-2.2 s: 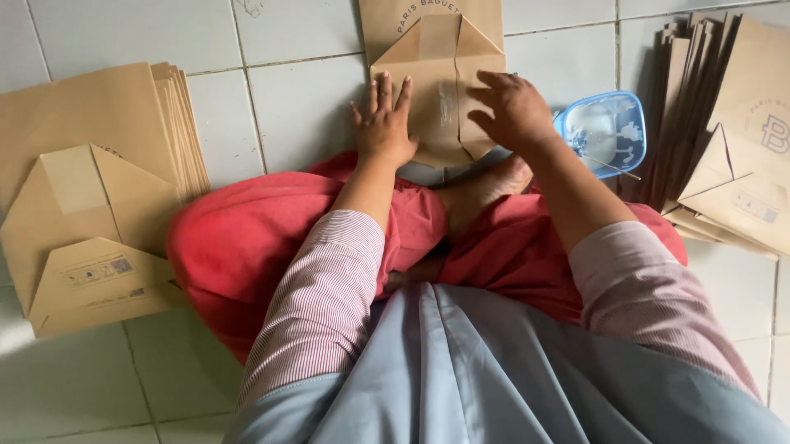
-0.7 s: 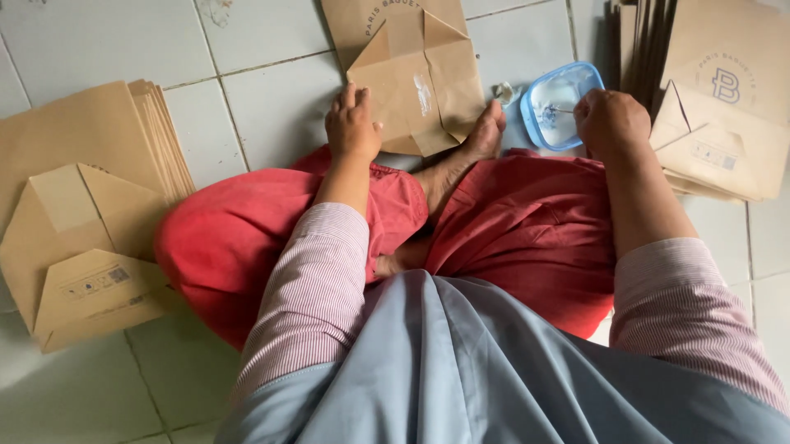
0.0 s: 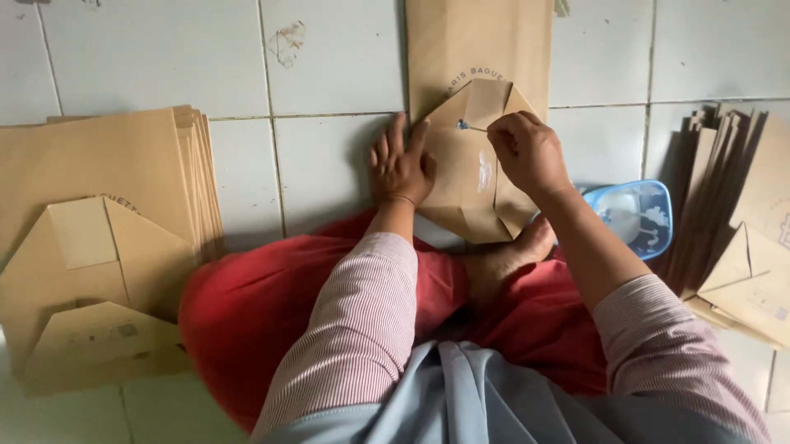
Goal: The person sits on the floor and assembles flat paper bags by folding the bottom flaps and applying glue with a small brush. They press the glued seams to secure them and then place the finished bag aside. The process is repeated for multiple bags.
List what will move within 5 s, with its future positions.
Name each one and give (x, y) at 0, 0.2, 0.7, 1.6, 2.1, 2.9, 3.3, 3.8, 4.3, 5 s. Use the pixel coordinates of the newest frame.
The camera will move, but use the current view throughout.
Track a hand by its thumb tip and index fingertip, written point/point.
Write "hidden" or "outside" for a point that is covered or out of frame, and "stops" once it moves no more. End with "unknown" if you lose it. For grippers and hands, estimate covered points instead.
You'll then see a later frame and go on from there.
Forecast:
small glue brush: (479, 128) (464, 108) (474, 91) (483, 85) (511, 84) (484, 79) (530, 81) (637, 216) (646, 203) (524, 84)
left hand: (428, 157)/(424, 123) (430, 156)/(425, 116) (428, 161)/(410, 108) (429, 159)/(436, 115) (428, 162)/(443, 126) stops
right hand: (494, 135)/(492, 129) (481, 119)/(482, 113) (494, 103)/(491, 103) (506, 98)/(499, 96) (533, 100)/(525, 98) (504, 89)/(497, 93) (556, 96)/(544, 92) (649, 222)/(647, 220) (669, 211)/(668, 217) (543, 93)/(537, 95)

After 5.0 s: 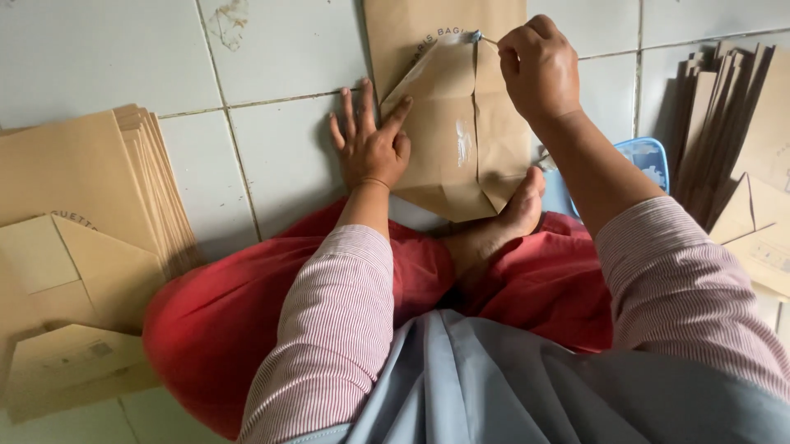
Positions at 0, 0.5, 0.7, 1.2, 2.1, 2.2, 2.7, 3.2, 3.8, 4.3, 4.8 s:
brown paper bag with open bottom flaps: (451, 99) (451, 99) (451, 99) (451, 99) (451, 99) (451, 99) (440, 88) (435, 92) (421, 89) (428, 92) (429, 90)
small glue brush: (489, 41) (530, 91) (518, 74) (506, 62) (537, 87) (528, 84) (611, 102) (618, 166) (609, 158) (527, 119) (561, 137)
left hand: (399, 138)/(409, 99) (399, 139)/(409, 99) (397, 139)/(409, 98) (399, 139)/(408, 98) (398, 137)/(407, 99) (398, 137)/(405, 98) (394, 127)/(391, 87) (413, 137)/(423, 116) (462, 168)/(480, 151) (462, 166)/(478, 145) (462, 172)/(485, 149)
right hand: (514, 49)/(507, 51) (556, 98)/(547, 101) (544, 77)/(536, 82) (535, 65)/(521, 67) (560, 92)/(548, 95) (556, 89)/(541, 90) (630, 111)/(628, 106) (625, 174)/(629, 168) (627, 170)/(624, 164) (550, 118)/(541, 123) (587, 140)/(576, 137)

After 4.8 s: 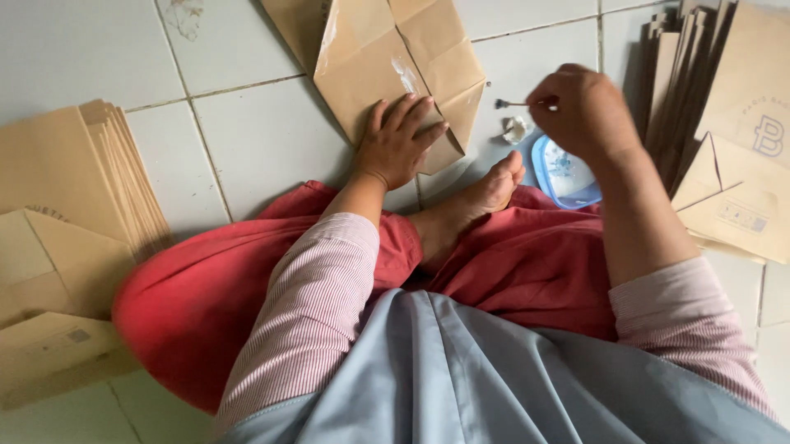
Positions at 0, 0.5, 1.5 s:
small glue brush: (515, 105) (576, 136) (482, 96)
right hand: (539, 106)/(530, 104) (583, 135)/(580, 135) (503, 96)/(495, 99)

